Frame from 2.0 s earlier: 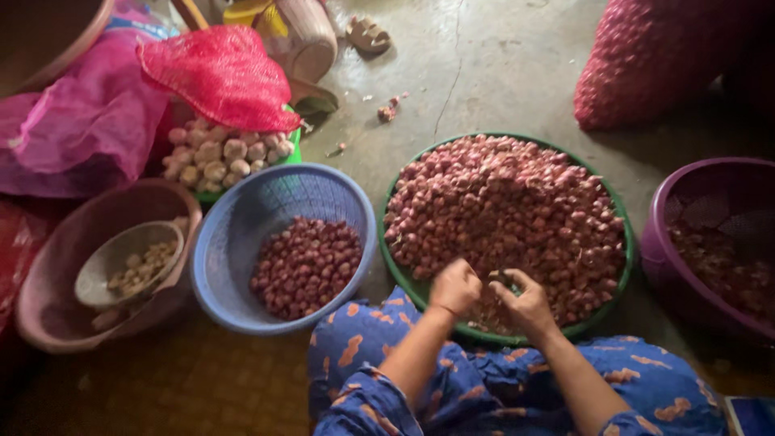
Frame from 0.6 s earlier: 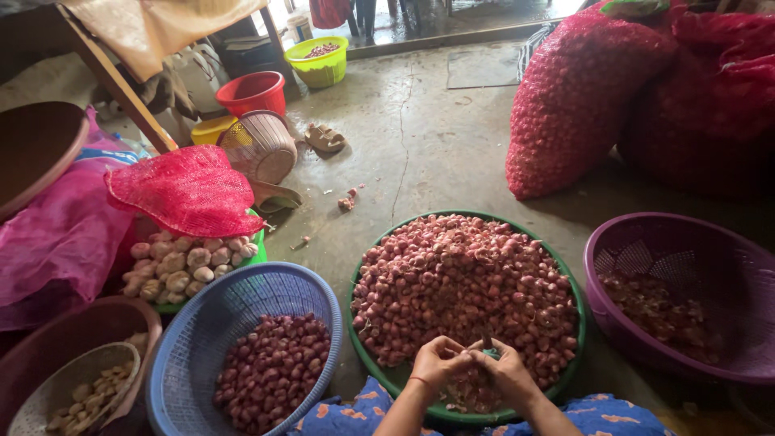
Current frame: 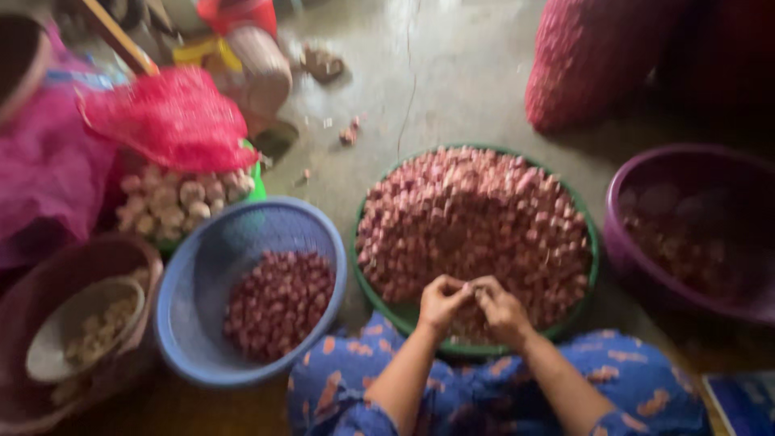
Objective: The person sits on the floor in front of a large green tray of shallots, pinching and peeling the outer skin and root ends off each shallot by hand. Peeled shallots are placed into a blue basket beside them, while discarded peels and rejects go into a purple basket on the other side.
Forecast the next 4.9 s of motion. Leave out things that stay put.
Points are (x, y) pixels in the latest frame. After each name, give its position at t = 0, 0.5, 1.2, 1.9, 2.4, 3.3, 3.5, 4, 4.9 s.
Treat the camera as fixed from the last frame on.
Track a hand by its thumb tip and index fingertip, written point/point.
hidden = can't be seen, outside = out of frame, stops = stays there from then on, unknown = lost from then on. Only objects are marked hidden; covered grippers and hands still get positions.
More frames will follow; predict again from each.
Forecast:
small teal-handled knife: (480, 293) (491, 295) (488, 298) (490, 301) (488, 301) (498, 293) (491, 295) (499, 288) (490, 295)
left hand: (477, 281)/(472, 281) (482, 292)/(478, 285) (480, 286)/(470, 278) (477, 284)/(469, 281) (481, 287)/(474, 281) (401, 264)/(402, 264) (399, 268)/(401, 268) (484, 285)/(477, 282) (488, 283)/(480, 281)

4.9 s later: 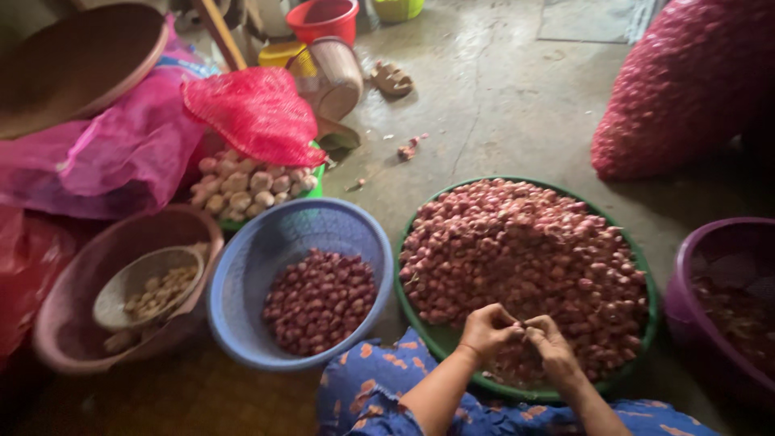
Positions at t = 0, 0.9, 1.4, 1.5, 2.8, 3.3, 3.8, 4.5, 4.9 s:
small teal-handled knife: (528, 335) (536, 337) (548, 356) (545, 354) (515, 338) (511, 329) (527, 322) (522, 327) (544, 318)
small red shallot: hidden hidden hidden hidden hidden (500, 319) (503, 314) (508, 320) (522, 320)
left hand: (527, 322)/(519, 319) (515, 326)/(519, 327) (381, 272)/(374, 273) (400, 270)/(382, 256) (470, 325)/(470, 313) (510, 314)/(502, 311) (507, 300)/(516, 299) (512, 301)/(522, 320) (520, 311)/(531, 317)
right hand: (522, 319)/(514, 316) (512, 332)/(520, 303) (542, 366)/(530, 345) (616, 400)/(600, 376) (491, 332)/(494, 319) (487, 330)/(491, 307) (502, 313)/(501, 307) (499, 324)/(506, 312) (520, 305)/(518, 298)

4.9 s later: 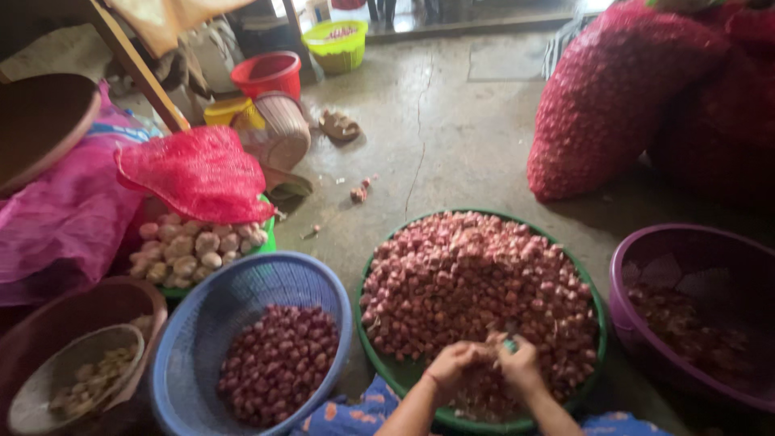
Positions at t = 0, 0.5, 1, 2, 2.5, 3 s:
small teal-handled knife: (509, 343) (482, 349) (487, 354) (502, 353) stops
small red shallot: (488, 349) (470, 338) (473, 347) (476, 346) (475, 345) (481, 347)
left hand: (484, 340)/(496, 344) (476, 337)/(479, 323) (483, 346)/(486, 337) (483, 347)/(477, 330) (470, 329)/(480, 333) (480, 347)/(485, 336)
right hand: (484, 333)/(482, 326) (485, 351)/(476, 328) (482, 350)/(473, 343) (498, 346)/(493, 336) (484, 359)/(493, 320) (492, 352)/(498, 327)

